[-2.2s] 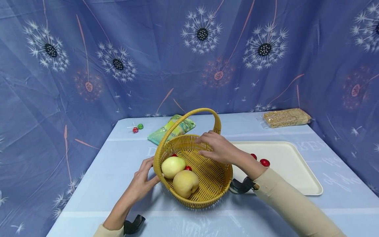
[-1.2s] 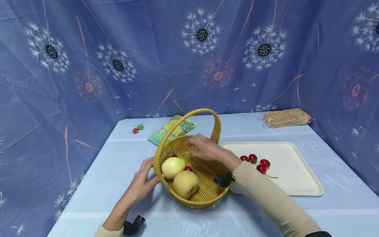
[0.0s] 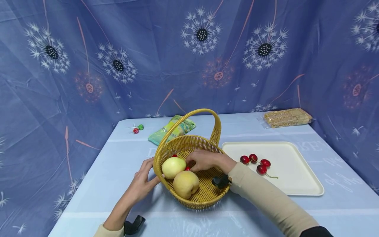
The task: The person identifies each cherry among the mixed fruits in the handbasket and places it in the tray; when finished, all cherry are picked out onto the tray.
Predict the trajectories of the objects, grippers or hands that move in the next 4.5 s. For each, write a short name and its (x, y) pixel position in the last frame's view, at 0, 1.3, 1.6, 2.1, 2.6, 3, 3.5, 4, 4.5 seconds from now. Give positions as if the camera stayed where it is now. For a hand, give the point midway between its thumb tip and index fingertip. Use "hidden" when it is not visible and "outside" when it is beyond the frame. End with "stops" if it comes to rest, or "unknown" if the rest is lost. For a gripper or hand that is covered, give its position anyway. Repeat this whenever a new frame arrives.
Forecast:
red cherry: (188, 169) (199, 171) (199, 172) (197, 164) (207, 146) (229, 144) (244, 156) (250, 166) (256, 167)
right hand: (188, 173) (198, 172) (198, 175) (196, 167) (204, 149) (228, 147) (245, 159) (250, 166) (251, 166)

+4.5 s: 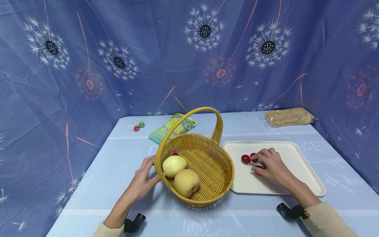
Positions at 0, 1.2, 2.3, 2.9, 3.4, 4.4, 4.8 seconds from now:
red cherry: (175, 154) (175, 154) (175, 154) (175, 154) (176, 154) (186, 153) (184, 146)
right hand: (253, 165) (226, 150) (183, 141) (179, 150) (177, 156) (182, 156) (182, 149)

